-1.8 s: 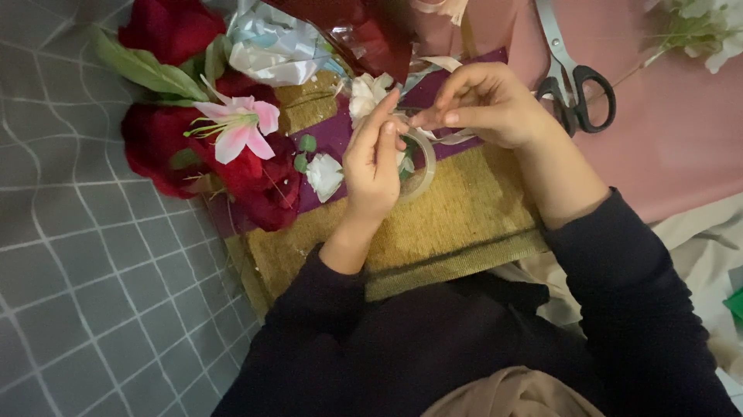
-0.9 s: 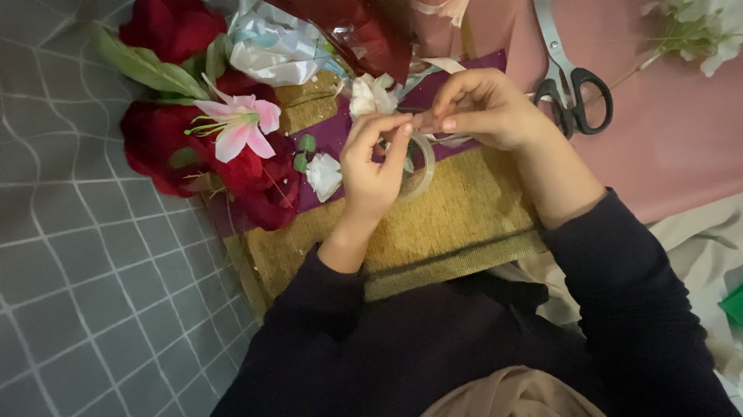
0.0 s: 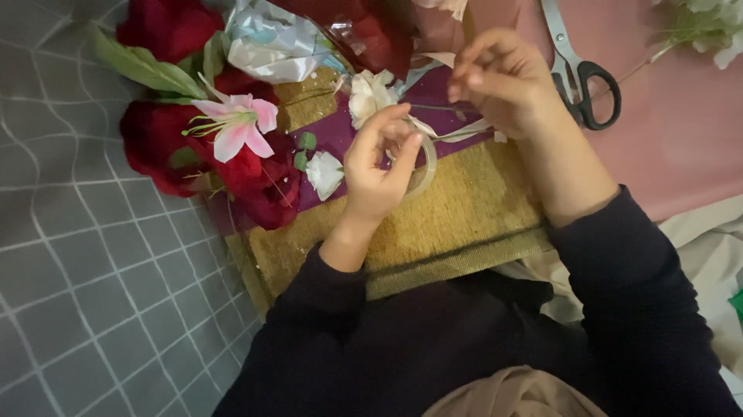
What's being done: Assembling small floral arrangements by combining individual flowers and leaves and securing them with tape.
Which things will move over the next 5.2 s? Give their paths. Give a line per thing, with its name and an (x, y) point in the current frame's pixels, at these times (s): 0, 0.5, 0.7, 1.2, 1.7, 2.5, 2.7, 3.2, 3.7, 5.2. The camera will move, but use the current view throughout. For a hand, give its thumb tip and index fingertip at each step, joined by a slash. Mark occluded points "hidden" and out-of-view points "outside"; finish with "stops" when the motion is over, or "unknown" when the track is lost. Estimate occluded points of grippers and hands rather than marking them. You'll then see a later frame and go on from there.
roll of clear tape: (409, 162) (408, 162) (410, 163) (412, 154) (372, 166) (319, 200) stops
white flower sprig with green leaves: (376, 101) (376, 101) (376, 101) (376, 101) (388, 119) (386, 133) (382, 131) (389, 102) (395, 89) (395, 83)
left hand: (418, 137)/(407, 110) (390, 134)/(418, 118) (403, 136)/(421, 145) (447, 165)/(437, 124) (408, 177)/(393, 142) (423, 196)/(396, 170) (421, 184)/(389, 154) (400, 162)/(388, 156) (427, 150)/(435, 138) (407, 141)/(406, 125)
right hand: (467, 78)/(465, 64) (483, 53)/(483, 39) (486, 50)/(489, 38) (442, 94)/(439, 55) (447, 112)/(434, 69) (441, 147)/(424, 87) (452, 152)/(422, 90) (459, 137)/(432, 59) (450, 103)/(448, 35) (453, 103)/(445, 30)

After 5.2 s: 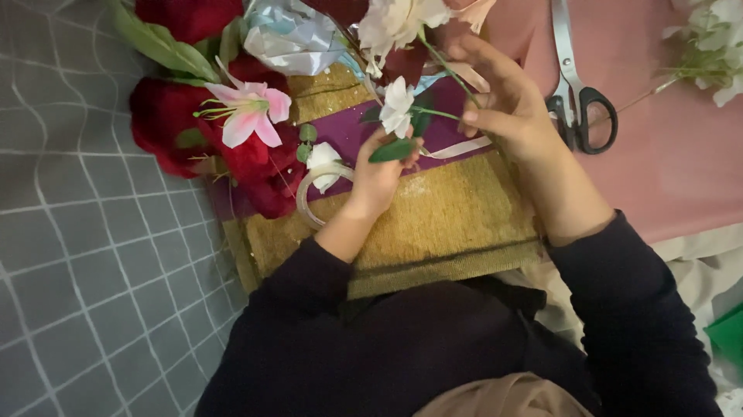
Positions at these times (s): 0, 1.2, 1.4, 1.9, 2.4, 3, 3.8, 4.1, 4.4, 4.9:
white flower sprig with green leaves: (406, 88) (389, 98) (390, 98) (392, 98) (392, 98) (392, 97) (395, 99) (396, 99) (390, 103) (385, 104)
small piece of clear tape: hidden (428, 67) (432, 66) (433, 64) (432, 64) (429, 65) (470, 84) (440, 77) (405, 88) (400, 93)
left hand: (413, 145)/(413, 130) (407, 137)/(398, 112) (403, 139)/(404, 123) (397, 142)/(400, 123) (395, 140)/(403, 125) (407, 140)/(403, 124) (405, 148)/(409, 135) (400, 148)/(405, 129) (398, 145)/(401, 126) (400, 142)/(401, 124)
right hand: (461, 113)/(462, 43) (438, 130)/(440, 61) (438, 130)/(442, 60) (442, 130)/(444, 58) (447, 129)/(444, 57) (441, 134)/(441, 60) (473, 87)/(496, 70) (441, 93)/(451, 54) (412, 115)/(409, 82) (412, 127)/(411, 95)

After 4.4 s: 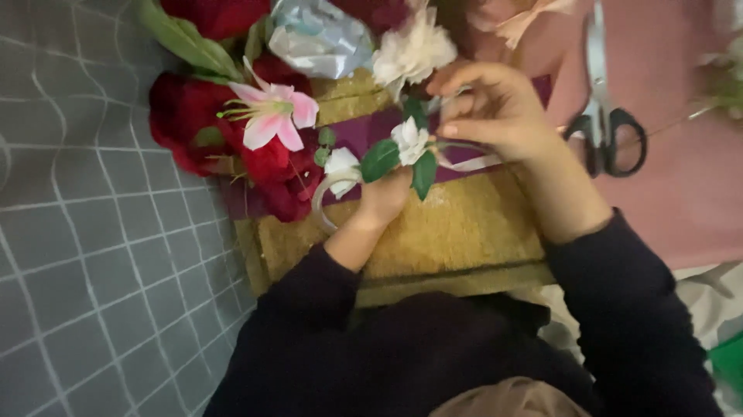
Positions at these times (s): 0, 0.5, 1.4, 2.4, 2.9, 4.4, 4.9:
white flower sprig with green leaves: (413, 111) (412, 115) (406, 107) (404, 115) (402, 110) (397, 111) (393, 112)
left hand: (418, 154)/(422, 135) (421, 152)/(423, 133) (410, 151)/(412, 161) (422, 151)/(407, 138) (425, 143)/(417, 122) (413, 145)/(414, 155) (417, 145)/(410, 148)
right hand: (441, 129)/(442, 96) (439, 141)/(441, 108) (429, 132)/(436, 98) (431, 130)/(435, 109) (427, 127)/(431, 107) (422, 127)/(427, 96) (427, 126)/(429, 123)

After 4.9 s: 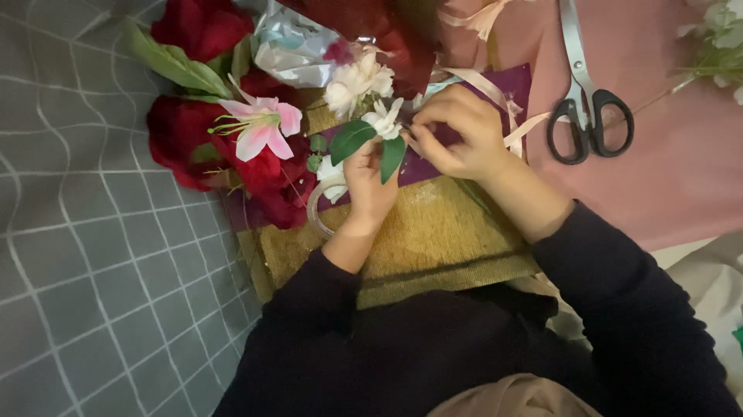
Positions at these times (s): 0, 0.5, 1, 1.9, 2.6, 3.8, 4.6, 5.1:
left hand: (406, 144)/(399, 147) (401, 145)/(401, 140) (403, 138)/(407, 135) (398, 141)/(396, 137) (406, 137)/(405, 140) (406, 140)/(401, 148) (404, 137)/(399, 127) (388, 142)/(398, 128)
right hand: (409, 123)/(410, 121) (405, 137)/(407, 130) (404, 125)/(409, 124) (407, 138)/(409, 133) (404, 126)/(403, 128) (409, 141)/(410, 146) (410, 129)/(409, 131) (410, 128)/(415, 137)

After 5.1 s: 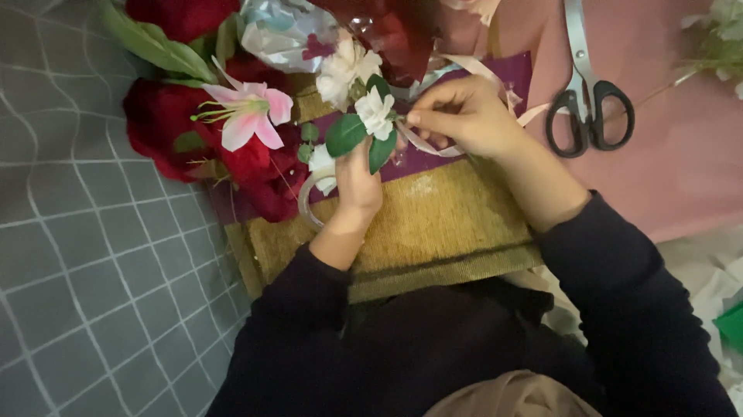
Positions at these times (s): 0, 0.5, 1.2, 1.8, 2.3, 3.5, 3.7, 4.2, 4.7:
white flower sprig with green leaves: (369, 105) (370, 106) (370, 114) (360, 101) (368, 108) (390, 123) (391, 122) (375, 118) (370, 119)
left hand: (383, 132)/(394, 118) (397, 128)/(408, 163) (406, 138)/(410, 146) (388, 131)/(394, 137) (400, 125)/(396, 133) (403, 131)/(405, 153) (409, 132)/(412, 142) (397, 132)/(402, 137) (392, 134)/(392, 128)
right hand: (408, 118)/(412, 127) (408, 112)/(409, 125) (405, 128)/(414, 130) (392, 164)/(395, 120) (405, 112)/(399, 112) (411, 129)/(412, 130) (415, 133)/(415, 130) (417, 109)/(407, 112) (419, 127)/(414, 126)

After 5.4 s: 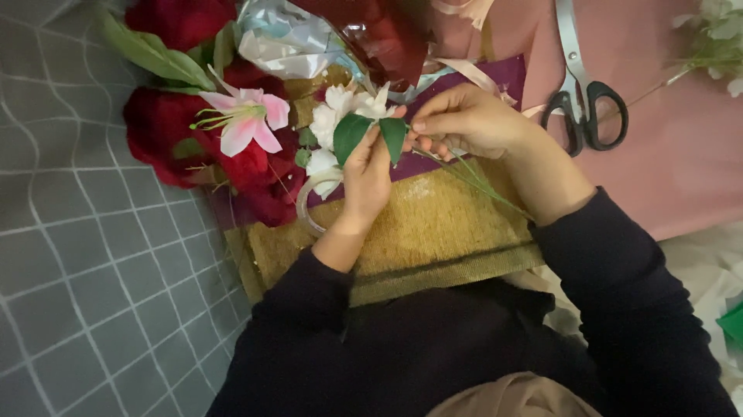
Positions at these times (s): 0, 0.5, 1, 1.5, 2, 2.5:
white flower sprig with green leaves: (366, 122) (369, 120) (366, 125) (359, 128) (356, 125) (349, 121)
left hand: (389, 128)/(408, 132) (399, 129)/(411, 127) (395, 134)/(407, 144) (402, 138)/(407, 124) (402, 133)/(412, 128) (388, 141)/(402, 146)
right hand: (414, 129)/(410, 131) (415, 130)/(410, 130) (411, 138)/(408, 140) (408, 138)/(405, 141) (407, 137)/(406, 136) (410, 172)/(395, 162)

